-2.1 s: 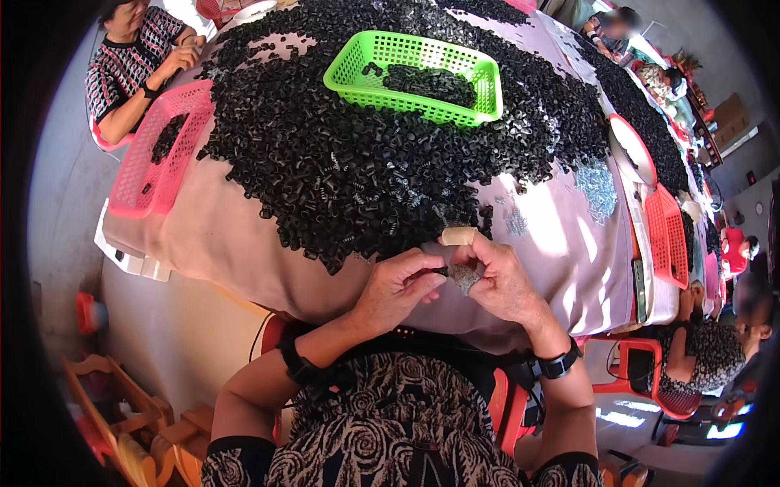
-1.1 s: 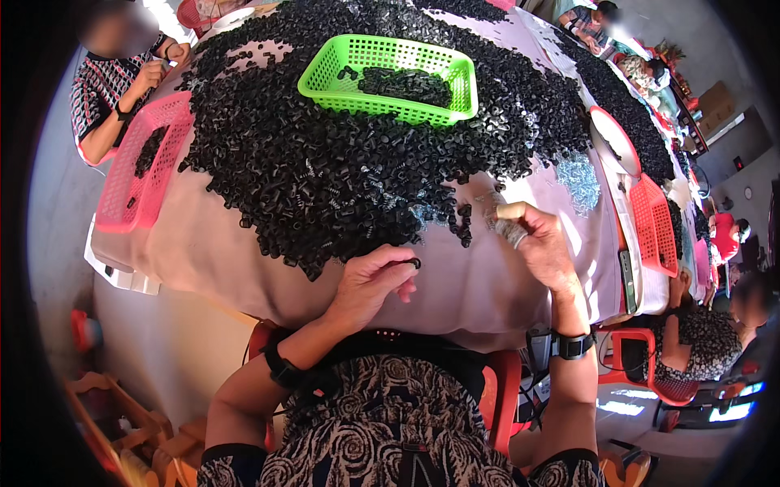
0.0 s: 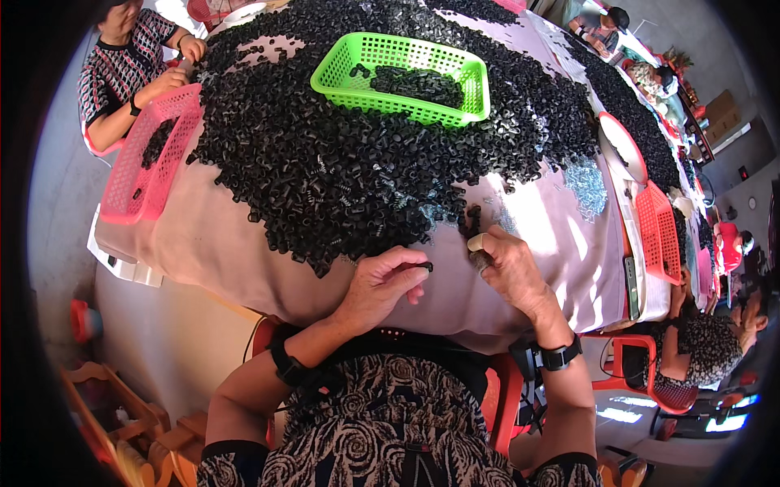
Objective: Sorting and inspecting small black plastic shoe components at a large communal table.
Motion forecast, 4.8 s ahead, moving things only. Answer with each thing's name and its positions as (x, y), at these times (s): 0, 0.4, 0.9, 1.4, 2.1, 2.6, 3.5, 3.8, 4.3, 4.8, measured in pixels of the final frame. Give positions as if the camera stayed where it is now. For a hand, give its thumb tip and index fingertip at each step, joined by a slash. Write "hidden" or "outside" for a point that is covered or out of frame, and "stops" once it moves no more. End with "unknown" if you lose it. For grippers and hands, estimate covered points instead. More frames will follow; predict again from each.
small black plastic clip: (427, 265) (427, 265) (426, 262) (429, 263) (428, 270) (431, 272) (427, 269) (429, 272) (424, 264) (439, 282)
left hand: (420, 274)/(428, 264) (422, 273)/(430, 264) (420, 270)/(428, 257) (423, 271)/(430, 258) (423, 276)/(432, 264) (425, 276)/(436, 271) (420, 275)/(431, 263) (423, 276)/(434, 269) (419, 270)/(425, 259) (427, 289)/(438, 275)
right hand: (487, 262)/(478, 249) (480, 265)/(470, 247) (438, 262)/(435, 248) (447, 269)/(438, 253) (448, 275)/(442, 263) (445, 277)/(446, 268) (448, 280)/(442, 269) (445, 279)/(446, 273) (439, 272)/(434, 266) (444, 285)/(444, 287)

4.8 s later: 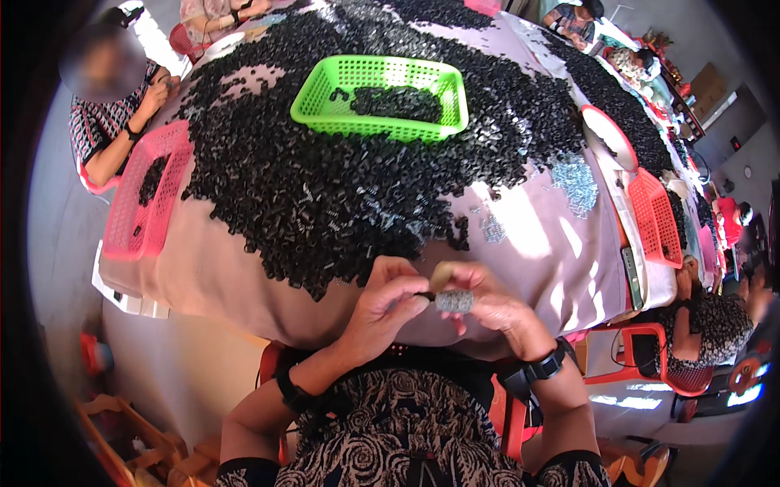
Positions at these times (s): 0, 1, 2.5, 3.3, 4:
small black plastic clip: hidden hidden (443, 248) (408, 271) (401, 267)
left hand: (419, 303)/(427, 289) (404, 290)/(398, 259) (410, 288)/(412, 272) (403, 280)/(413, 266) (397, 275)/(403, 261)
right hand: (433, 299)/(434, 300) (443, 216)/(439, 242) (455, 252)/(448, 239) (456, 275)/(446, 257) (458, 251)/(444, 235)

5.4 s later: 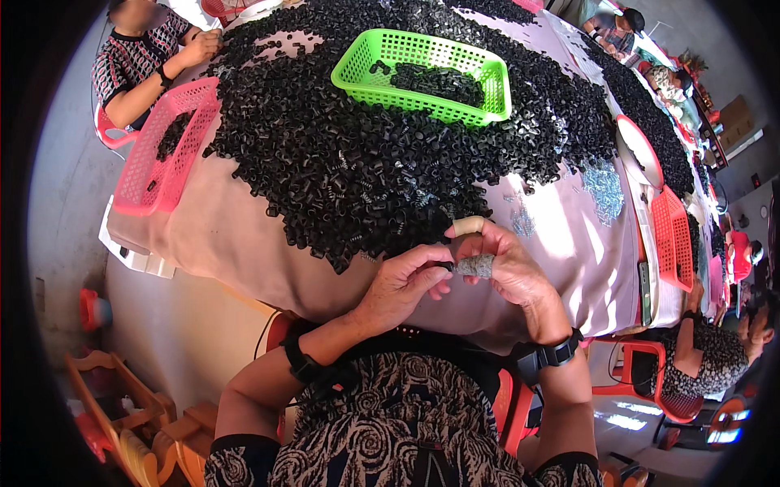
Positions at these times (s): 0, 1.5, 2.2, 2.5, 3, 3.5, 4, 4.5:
small black plastic clip: (446, 265) (434, 250) (433, 251) (435, 255) (442, 258) (438, 259) (439, 260) (445, 269)
left hand: (441, 271)/(453, 258) (427, 256)/(438, 244) (427, 257)/(435, 246) (430, 260)/(437, 249) (437, 264)/(444, 253) (436, 265)/(441, 258) (435, 268)/(444, 259) (440, 276)/(451, 269)
right hand: (462, 263)/(453, 235) (511, 224)/(509, 212) (506, 238)/(500, 221) (507, 236)/(497, 218) (458, 260)/(460, 227) (449, 269)/(454, 233) (460, 265)/(455, 257) (452, 281)/(469, 276)

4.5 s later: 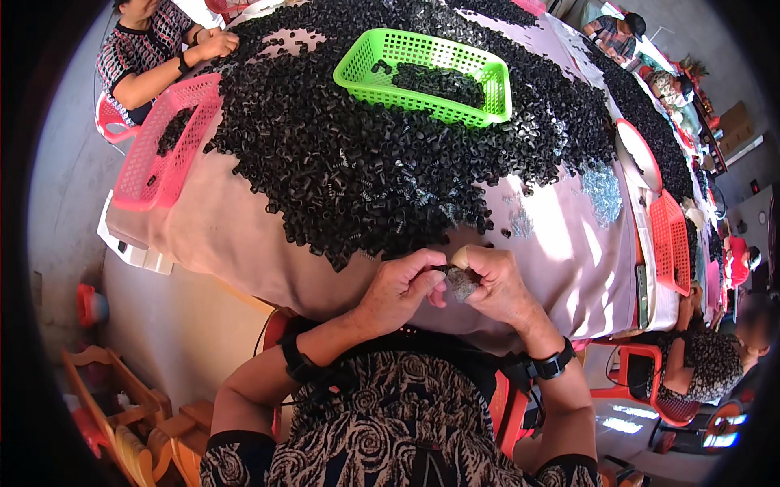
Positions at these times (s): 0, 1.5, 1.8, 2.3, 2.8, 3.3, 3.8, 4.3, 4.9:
small black plastic clip: (442, 268) (453, 296) (447, 292) (442, 284) (441, 271) (436, 273) (432, 269) stops
left hand: (437, 275)/(448, 268) (450, 302)/(461, 290) (450, 304)/(462, 291) (441, 292)/(451, 284) (431, 277)/(443, 268) (429, 280)/(436, 275) (424, 275)/(433, 269) (421, 277)/(428, 275) (420, 271)/(430, 274)
right hand: (449, 280)/(466, 275) (454, 295)/(451, 309) (454, 298)/(460, 313) (450, 287)/(442, 302) (439, 283)/(450, 271) (449, 281)/(451, 273) (447, 282)/(447, 272) (443, 289)/(445, 275) (441, 281)/(443, 275)

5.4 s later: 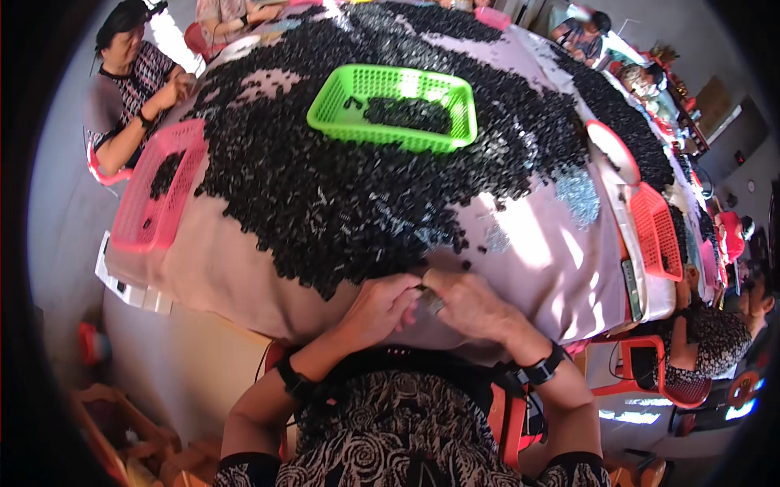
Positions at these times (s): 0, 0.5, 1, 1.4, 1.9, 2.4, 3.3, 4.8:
left hand: (411, 293)/(422, 290) (411, 290)/(422, 278) (419, 295)/(428, 281) (427, 305)/(434, 296) (427, 301)/(431, 290) (428, 303)/(430, 278) (421, 296)/(423, 286) (417, 297)/(421, 281)
right hand: (436, 299)/(432, 287) (434, 296)/(430, 280) (441, 271)/(421, 310) (432, 284)/(433, 314) (430, 286)/(435, 304) (430, 283)/(433, 306) (431, 269)/(435, 301) (473, 176)/(479, 190)

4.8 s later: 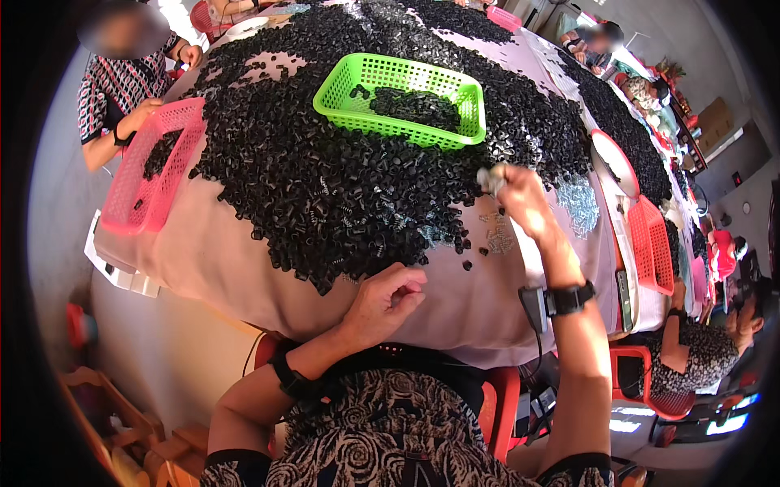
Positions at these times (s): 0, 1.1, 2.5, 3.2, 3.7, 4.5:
left hand: (419, 296)/(424, 280) (418, 296)/(424, 279) (404, 272)/(413, 264) stops
right hand: (484, 176)/(489, 191) (456, 245)/(454, 231) (492, 243)/(490, 232) (487, 252)/(483, 244) (454, 266)/(441, 253) (465, 265)/(456, 249)

